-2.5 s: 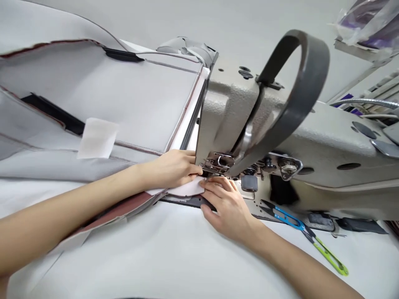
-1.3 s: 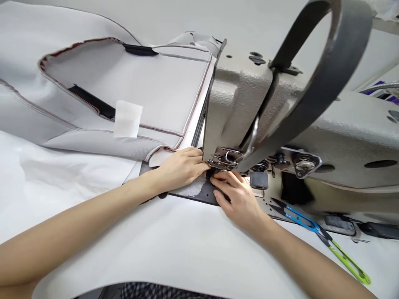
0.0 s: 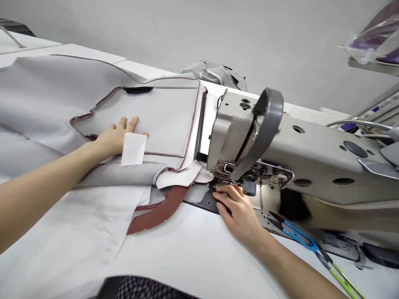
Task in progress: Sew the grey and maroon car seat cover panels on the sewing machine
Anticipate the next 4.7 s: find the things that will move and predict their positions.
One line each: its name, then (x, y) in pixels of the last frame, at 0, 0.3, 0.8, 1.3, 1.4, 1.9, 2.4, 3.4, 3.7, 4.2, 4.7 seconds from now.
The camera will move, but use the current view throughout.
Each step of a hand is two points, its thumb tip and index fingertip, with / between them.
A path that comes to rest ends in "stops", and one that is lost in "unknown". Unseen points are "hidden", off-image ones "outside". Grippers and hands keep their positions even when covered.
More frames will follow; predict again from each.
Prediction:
grey and maroon car seat cover: (94, 133) (11, 203) (2, 197) outside outside (1, 212) (92, 185) (116, 198) (113, 201) (106, 205) (92, 206)
right hand: (221, 200)/(211, 196) (200, 224)/(188, 214) (191, 211)/(190, 236) (103, 292)/(111, 278) (132, 243)/(138, 252) (152, 249)/(144, 231) unknown

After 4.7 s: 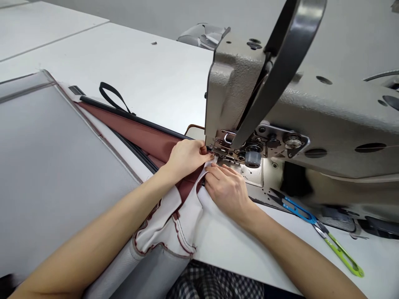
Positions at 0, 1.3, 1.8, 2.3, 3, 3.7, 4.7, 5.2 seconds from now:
grey and maroon car seat cover: (81, 183) outside outside (61, 138) (106, 165) (119, 168) (120, 164) (115, 163)
right hand: (208, 177)/(207, 182) (209, 184)/(204, 187) (190, 207)/(189, 212) (185, 210)/(186, 213) (186, 207)/(182, 216) (193, 198)/(191, 208) (207, 186)/(203, 187) (208, 184)/(203, 186)

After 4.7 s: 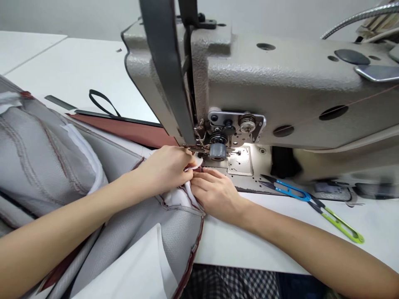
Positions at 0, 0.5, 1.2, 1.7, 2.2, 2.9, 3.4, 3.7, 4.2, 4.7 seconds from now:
grey and maroon car seat cover: (87, 187) (82, 186) (83, 185) (77, 189) (71, 191) (91, 177) (83, 187) (84, 182) (74, 158) (70, 161)
left hand: (186, 167)/(186, 170) (185, 169)/(186, 172) (195, 164)/(196, 170) (195, 167)/(199, 172) (189, 208)/(201, 192) (186, 185)/(193, 179) (183, 184)/(193, 187) (183, 177)/(194, 181) (193, 176)/(194, 180) (189, 195)/(181, 181)
right hand: (193, 188)/(191, 189) (193, 186)/(191, 189) (198, 177)/(198, 183) (201, 178)/(205, 187) (201, 178)/(204, 187) (199, 189)/(196, 196) (200, 187)/(195, 192) (204, 179)/(196, 183) (209, 171)/(200, 170) (203, 170)/(200, 176)

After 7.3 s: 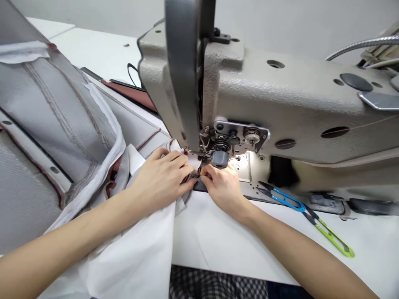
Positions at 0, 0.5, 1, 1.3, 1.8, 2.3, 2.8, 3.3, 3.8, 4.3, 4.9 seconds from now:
grey and maroon car seat cover: (84, 149) (87, 142) (83, 149) (84, 146) (88, 118) (91, 104) (76, 109) (86, 90) (86, 102) (78, 99) (81, 98)
left hand: (194, 177)/(187, 177) (183, 171)/(190, 177) (185, 172)/(194, 173) (186, 173)/(193, 174) (184, 163)/(194, 168) (182, 158)/(192, 164) (180, 176)/(193, 168) (181, 169)/(192, 173) (184, 170)/(189, 175) (188, 165)/(193, 167) (197, 164)/(197, 163)
right hand: (205, 175)/(203, 180) (206, 173)/(204, 177) (209, 173)/(206, 177) (209, 174)/(208, 179) (210, 170)/(207, 174) (212, 171)/(205, 173) (208, 166)/(206, 167) (207, 165)/(206, 169) (208, 168)/(206, 172) (209, 167)/(207, 169) (123, 207)/(137, 172)

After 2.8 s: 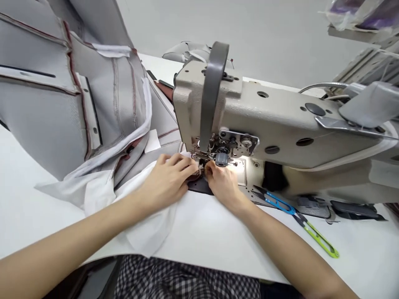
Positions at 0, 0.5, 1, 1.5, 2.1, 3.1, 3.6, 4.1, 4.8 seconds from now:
grey and maroon car seat cover: (106, 116) (116, 102) (114, 111) (108, 108) (114, 108) (116, 103) (116, 106) (118, 101) (116, 102)
left hand: (184, 178)/(196, 172) (185, 172)/(195, 176) (188, 173)/(191, 177) (191, 169)/(196, 171) (199, 168)/(199, 167) (187, 171)/(193, 173) (188, 166)/(193, 171) (187, 162)/(193, 167) (187, 162)/(193, 167)
right hand: (209, 170)/(207, 172) (208, 170)/(207, 173) (209, 173)/(207, 176) (210, 172)/(208, 174) (131, 203)/(146, 172) (208, 179)/(198, 172) (208, 179)/(198, 172) (207, 179)/(199, 173) (205, 181)/(196, 176)

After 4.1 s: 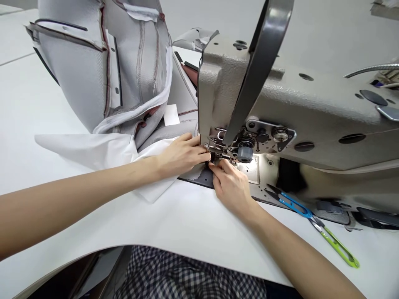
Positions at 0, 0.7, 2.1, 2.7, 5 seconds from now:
grey and maroon car seat cover: (128, 83) (125, 84) (85, 67) (44, 78) outside
left hand: (197, 154)/(203, 160) (197, 155)/(203, 160) (135, 138)/(124, 148) (115, 164)/(138, 156) outside
right hand: (217, 173)/(208, 166) (216, 174)/(206, 169) (214, 175)/(207, 173) (144, 175)/(142, 151) outside/(39, 171)

